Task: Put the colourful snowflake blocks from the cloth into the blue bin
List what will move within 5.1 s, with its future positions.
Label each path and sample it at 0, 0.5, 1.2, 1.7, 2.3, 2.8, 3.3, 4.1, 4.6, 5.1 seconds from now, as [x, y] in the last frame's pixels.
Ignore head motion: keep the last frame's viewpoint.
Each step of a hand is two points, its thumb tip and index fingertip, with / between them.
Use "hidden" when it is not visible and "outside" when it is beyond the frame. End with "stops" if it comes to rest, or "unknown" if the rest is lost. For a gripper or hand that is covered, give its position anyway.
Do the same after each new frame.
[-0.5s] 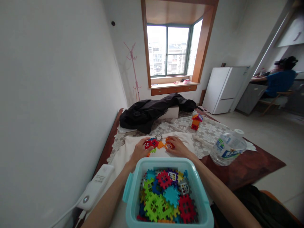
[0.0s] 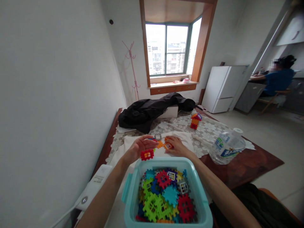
red snowflake block: [147, 155] [147, 175] stops
orange block with white window: [168, 146] [177, 160] [186, 193] [186, 193] [186, 193] hidden hidden hidden hidden hidden
solid orange snowflake block: [146, 153] [145, 152] [142, 154] [151, 163] [174, 200] stops
solid orange snowflake block: [160, 144] [160, 144] [159, 145] [159, 145] [173, 168] [186, 192] stops
red snowflake block: [151, 144] [151, 144] [151, 144] [151, 144] [152, 147] [145, 141] [164, 173] stops
blue snowflake block: [150, 141] [150, 141] [150, 141] [150, 141] [150, 141] [150, 141] [151, 147] [150, 146] [149, 148] [148, 146]
orange open-frame block: hidden hidden hidden hidden hidden [169, 141] [168, 143] [163, 145] stops
left hand: [138, 143]/[151, 137] [148, 155]/[149, 148] [147, 150]/[145, 149] [151, 143]/[152, 149] [153, 151]/[154, 145] [143, 136]/[149, 138] [154, 150]/[153, 143] [151, 152]/[149, 143] [147, 151]/[151, 149] [149, 148]/[150, 146]
right hand: [166, 151]/[164, 142] [184, 138]/[163, 144] [161, 150]/[157, 146] [160, 149]/[160, 146] [175, 139]/[163, 147] [171, 142]/[170, 137] [171, 142]/[168, 137] [167, 143]/[166, 141] [172, 143]/[169, 139] [173, 143]/[170, 143]

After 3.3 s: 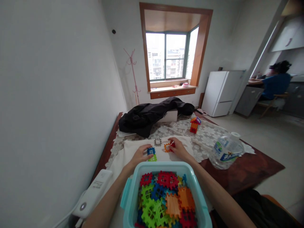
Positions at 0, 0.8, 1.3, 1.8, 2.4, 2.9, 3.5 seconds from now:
red snowflake block: [172, 146] [169, 151] [171, 146] [169, 146] [168, 166] [169, 211] [169, 211]
blue snowflake block: [151, 151] [150, 150] [149, 152] [147, 150] [144, 146] [150, 189] [150, 189]
left hand: [154, 155]/[153, 147] [151, 156]/[149, 147] [147, 155]/[151, 153] [149, 152]/[150, 150] [145, 144]/[142, 143] [150, 148]/[153, 153] [152, 157]/[152, 150]
right hand: [171, 146]/[168, 141] [167, 147]/[166, 145] [172, 147]/[169, 143] [173, 148]/[170, 147] [175, 149]/[169, 154] [164, 150]/[163, 145] [173, 143]/[165, 143]

